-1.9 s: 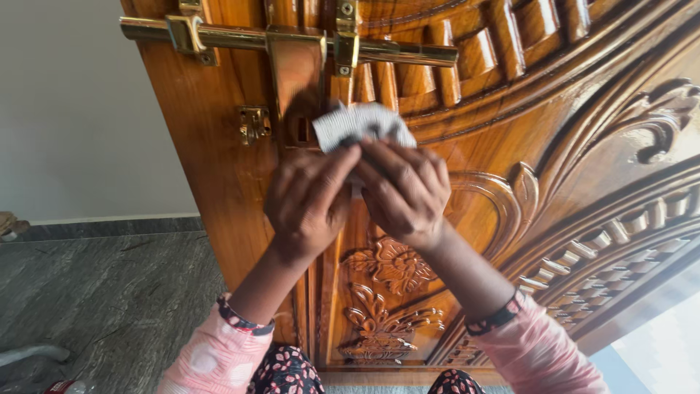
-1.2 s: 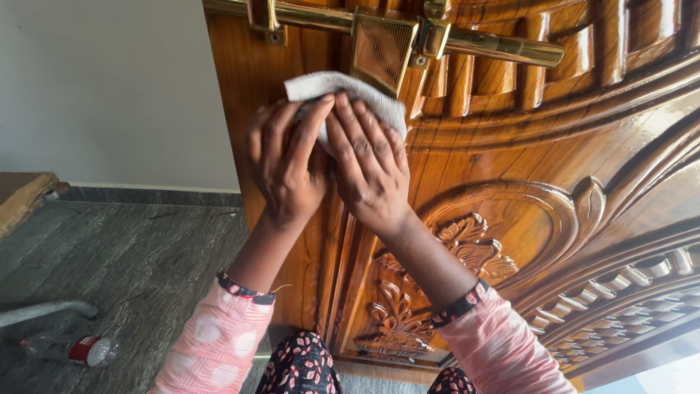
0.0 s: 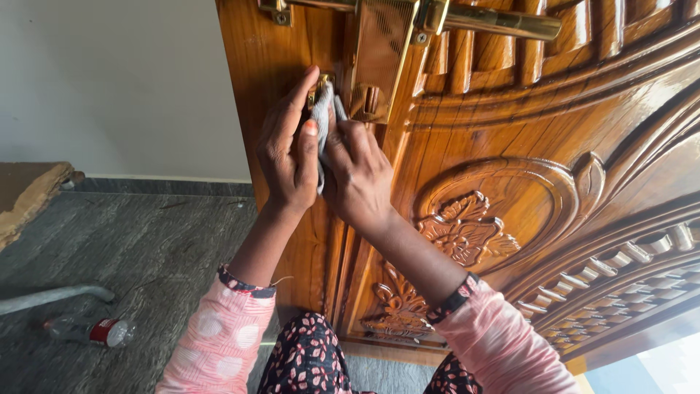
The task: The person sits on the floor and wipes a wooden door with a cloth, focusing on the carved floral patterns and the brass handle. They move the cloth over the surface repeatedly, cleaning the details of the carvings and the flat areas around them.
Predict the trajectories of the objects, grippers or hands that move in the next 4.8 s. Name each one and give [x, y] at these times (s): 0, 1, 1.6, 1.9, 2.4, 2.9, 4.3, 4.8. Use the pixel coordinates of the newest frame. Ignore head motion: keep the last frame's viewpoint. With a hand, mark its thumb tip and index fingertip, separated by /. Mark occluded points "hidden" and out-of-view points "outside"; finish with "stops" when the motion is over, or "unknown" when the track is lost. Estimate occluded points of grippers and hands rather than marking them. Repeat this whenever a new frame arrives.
grey cleaning cloth: [324, 120] [265, 67] [357, 156] [409, 77] [410, 170] [451, 119] [448, 143] [301, 65]
brass sliding door bolt with hasp handle: [380, 49] [380, 49] [380, 49] [380, 49] [380, 49] [358, 43] outside outside
left hand: [310, 121]/[309, 75] [290, 99]/[275, 90] [371, 176]/[347, 163] [394, 94]/[424, 65] [394, 188]/[409, 179] [376, 90]/[314, 33] outside/[306, 8] [289, 88]/[257, 45]
right hand: [319, 165]/[325, 121] [381, 144]/[369, 114] [389, 179]/[393, 147] [408, 216]/[401, 187] [409, 214]/[443, 187] [468, 139]/[479, 114] [447, 163]/[467, 139] [319, 91]/[306, 41]

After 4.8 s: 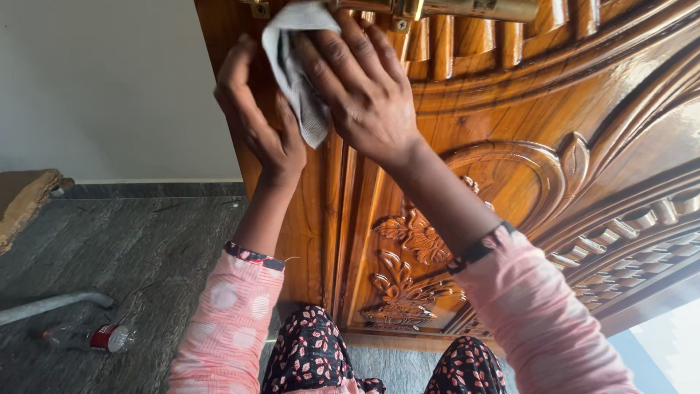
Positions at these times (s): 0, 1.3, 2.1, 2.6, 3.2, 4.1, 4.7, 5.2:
grey cleaning cloth: [297, 66] [328, 164] [334, 148] [341, 241] [380, 107] hidden hidden hidden
left hand: [286, 88]/[253, 47] [318, 158]/[299, 110] [350, 206]/[332, 161] [355, 281]/[339, 248] [367, 136]/[351, 115] unknown
right hand: [315, 90]/[301, 42] [340, 167]/[328, 160] [341, 186]/[336, 162] [354, 269]/[345, 252] [418, 260]/[409, 242] [416, 253]/[407, 239] [416, 261]/[408, 246] [414, 260]/[403, 243]

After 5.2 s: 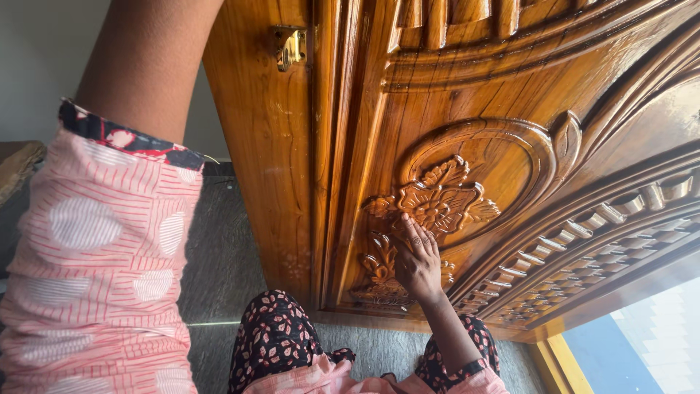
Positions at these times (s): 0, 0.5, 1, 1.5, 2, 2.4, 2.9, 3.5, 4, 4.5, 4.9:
grey cleaning cloth: hidden hidden [262, 108] [308, 132] [269, 137] [289, 102] [384, 246] [359, 102] [358, 213] [393, 192] [391, 191]
brass sliding door bolt with hasp handle: outside outside outside [315, 13] [311, 15] outside [324, 13] [345, 2] [349, 15] [319, 24] [324, 5]
left hand: [268, 22]/outside [273, 46]/outside [254, 108]/[247, 72] [312, 114]/[313, 107] [280, 118]/[281, 115] [295, 82]/[290, 85] [396, 244]/[390, 225] [301, 92]/[282, 56] [304, 113]/[277, 75] [294, 118]/[259, 69] [301, 81]/[271, 48]
right hand: [403, 252]/[393, 235] [404, 249]/[400, 237] [406, 253]/[401, 238] [409, 255]/[407, 242] [409, 258]/[408, 248] [411, 259]/[407, 248] [382, 257]/[394, 232] [353, 130]/[366, 86] [359, 227]/[357, 205] [388, 205]/[392, 181] [383, 206]/[390, 182]

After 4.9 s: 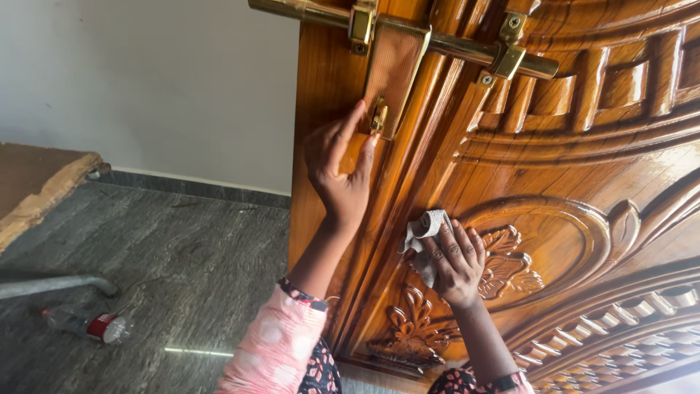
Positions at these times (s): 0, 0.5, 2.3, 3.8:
grey cleaning cloth: [424, 241] [420, 247] [403, 307] [559, 340]
left hand: [373, 136]/[356, 107] [383, 154]/[365, 124] [375, 235]/[355, 213] [443, 346]/[452, 331]
right hand: [414, 254]/[424, 232] [417, 255]/[419, 239] [401, 339]/[405, 315] [525, 337]/[556, 333]

